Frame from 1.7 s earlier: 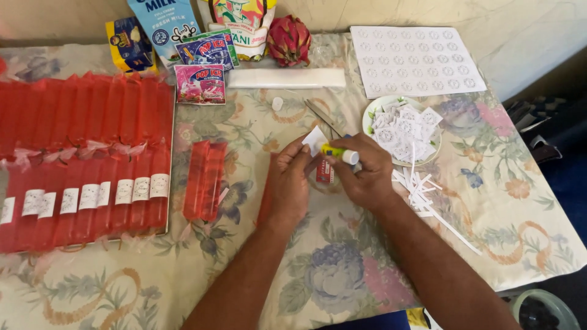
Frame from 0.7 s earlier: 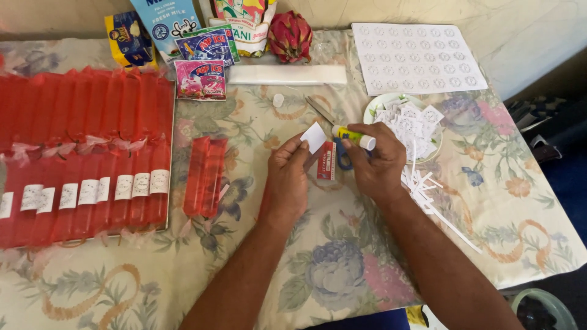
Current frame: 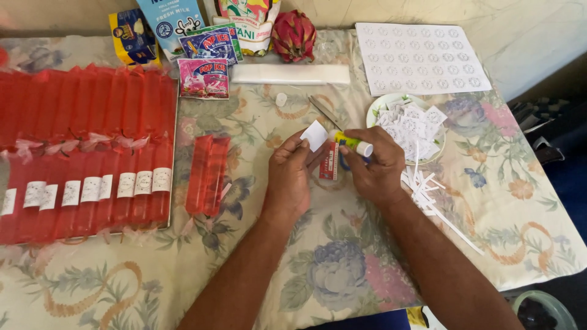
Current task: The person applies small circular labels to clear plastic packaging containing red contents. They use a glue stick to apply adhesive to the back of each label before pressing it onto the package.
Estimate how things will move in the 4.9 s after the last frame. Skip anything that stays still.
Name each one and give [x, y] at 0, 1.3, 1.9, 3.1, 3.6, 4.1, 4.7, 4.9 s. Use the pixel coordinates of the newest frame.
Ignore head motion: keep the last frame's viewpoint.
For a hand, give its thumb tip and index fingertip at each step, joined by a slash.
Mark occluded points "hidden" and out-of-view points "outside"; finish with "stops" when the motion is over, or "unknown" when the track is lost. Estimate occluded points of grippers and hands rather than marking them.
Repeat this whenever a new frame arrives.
yellow and white glue stick: [351, 143] [345, 145] [347, 143] [340, 148] [346, 146] [343, 144] [341, 145] [329, 157]
left hand: [308, 140]/[314, 127] [309, 138]/[317, 128] [305, 137]/[315, 133] [299, 137]/[308, 138] [298, 135]/[304, 138] [308, 137]/[311, 134] [309, 139]/[309, 135] [305, 141]/[305, 137]
right hand: [343, 145]/[346, 133] [336, 148]/[338, 135] [339, 146]/[342, 134] [332, 150]/[334, 137] [338, 149]/[341, 137] [334, 148]/[337, 135] [331, 149]/[334, 136] [321, 159]/[322, 147]

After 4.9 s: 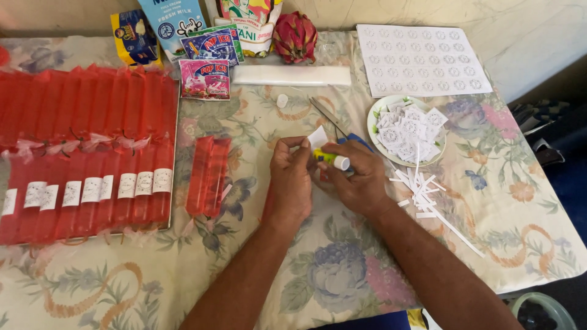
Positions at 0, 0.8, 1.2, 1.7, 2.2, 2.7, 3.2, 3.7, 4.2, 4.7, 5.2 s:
yellow and white glue stick: [330, 159] [349, 149] [350, 141] [347, 145] [353, 142] [343, 154] [349, 144] [355, 141] [356, 140] [352, 141] [341, 149]
small white paper label: [318, 138] [321, 143] [327, 140] stops
left hand: [307, 142]/[306, 138] [310, 141]/[308, 138] [320, 142]/[321, 134] [325, 156]/[318, 127] [323, 157]/[318, 126] [320, 160]/[313, 125] [323, 159]/[313, 123] [326, 159]/[313, 123] [322, 154]/[322, 137] [323, 151]/[332, 138] [327, 151]/[336, 137]
right hand: [322, 161]/[323, 148] [336, 153]/[339, 140] [341, 145]/[343, 133] [336, 148]/[339, 136] [340, 148]/[343, 136] [332, 152]/[335, 140] [336, 149]/[339, 137] [343, 146]/[346, 136] [348, 143]/[352, 136] [342, 144]/[345, 135] [332, 151]/[335, 140]

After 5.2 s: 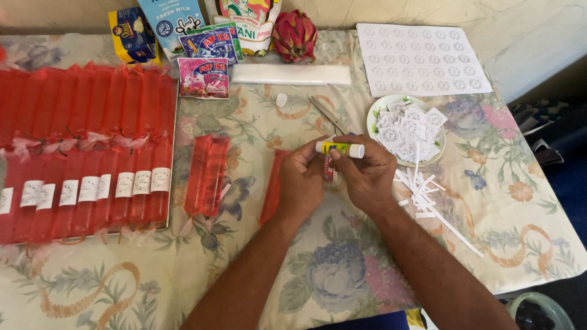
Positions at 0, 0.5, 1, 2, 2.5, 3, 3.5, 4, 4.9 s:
yellow and white glue stick: [340, 148] [346, 143] [358, 136] [342, 148] [344, 147] [351, 142] [374, 132] [357, 138] [383, 116]
left hand: [326, 151]/[335, 137] [326, 153]/[335, 136] [325, 155]/[333, 133] [291, 140]/[329, 125] [286, 138]/[328, 123] [283, 134]/[325, 124] [309, 140]/[324, 129] [325, 143]/[332, 131] [309, 139]/[319, 131]
right hand: [330, 151]/[334, 140] [335, 145]/[339, 136] [351, 136]/[352, 128] [330, 148]/[333, 138] [333, 153]/[335, 141] [337, 148]/[341, 137] [360, 132]/[363, 124] [348, 139]/[354, 127] [379, 119]/[383, 116]

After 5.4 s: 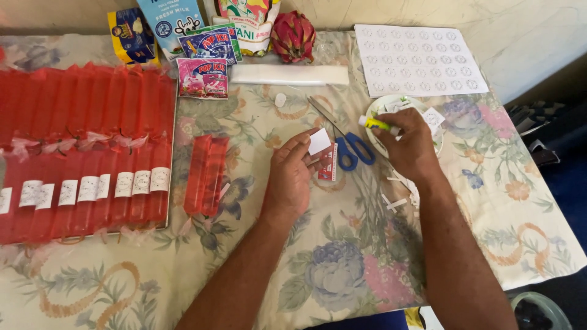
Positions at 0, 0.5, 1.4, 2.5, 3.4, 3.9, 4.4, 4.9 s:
yellow and white glue stick: [380, 125] [363, 142] hidden hidden hidden [362, 143] stops
small white paper label: [318, 141] [320, 142] [339, 172] [311, 182] [301, 177] [313, 203] [313, 206] [314, 208]
left hand: [306, 138]/[317, 128] [304, 138]/[318, 129] [294, 133]/[345, 135] [295, 131]/[324, 126] [269, 125]/[305, 123] [318, 127]/[341, 145] [335, 135]/[355, 153] [338, 143]/[349, 157]
right hand: [376, 132]/[378, 118] [357, 150]/[365, 140] [361, 131]/[355, 126] [343, 151]/[344, 153] [325, 161]/[325, 155] [314, 195]/[309, 188] [320, 199]/[315, 196] [320, 200]/[312, 197]

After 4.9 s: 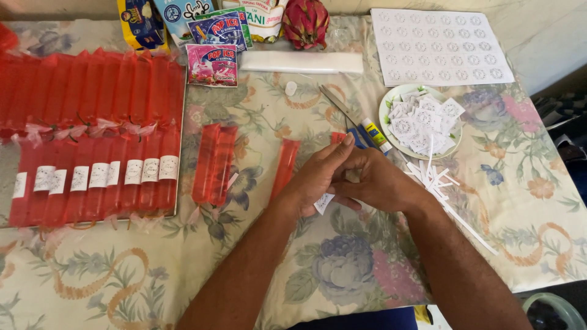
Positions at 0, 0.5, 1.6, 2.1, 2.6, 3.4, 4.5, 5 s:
small white paper label: [323, 202] [323, 201] [360, 126] [373, 119] [369, 121] [366, 124] [348, 140] [335, 149]
red-filled plastic tube: [283, 171] [283, 171] [295, 166] [330, 116] [316, 140] [312, 147] [318, 145] [324, 148]
left hand: [350, 135]/[361, 150] [351, 128]/[371, 150] [304, 167]/[291, 144] [321, 144]/[340, 136] [334, 141]/[332, 148] [337, 131]/[330, 152] [311, 122]/[325, 121] [320, 124]/[332, 127]
right hand: [330, 193]/[321, 191] [332, 191]/[326, 192] [371, 127]/[374, 128] [384, 118]/[384, 122] [379, 120]/[381, 123] [377, 122]/[378, 125] [358, 138]/[361, 139] [342, 148]/[346, 149]

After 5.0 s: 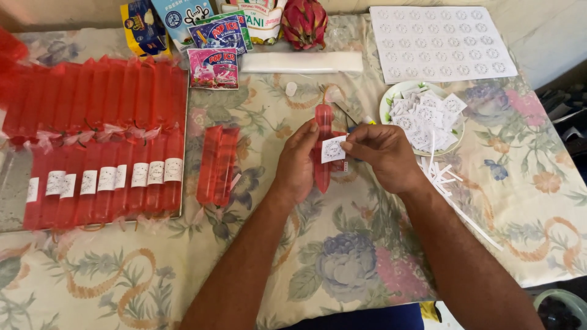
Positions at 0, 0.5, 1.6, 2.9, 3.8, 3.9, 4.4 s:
red-filled plastic tube: [323, 148] [326, 148] [326, 145] [332, 146] stops
left hand: [318, 124]/[331, 127] [314, 122]/[336, 128] [317, 128]/[329, 125] [327, 132]/[338, 126] [336, 138]/[341, 124] [336, 138]/[341, 123] [340, 137]/[346, 119]
right hand: [341, 146]/[345, 148] [344, 144]/[346, 146] [353, 139]/[355, 140] [347, 142]/[348, 145] stops

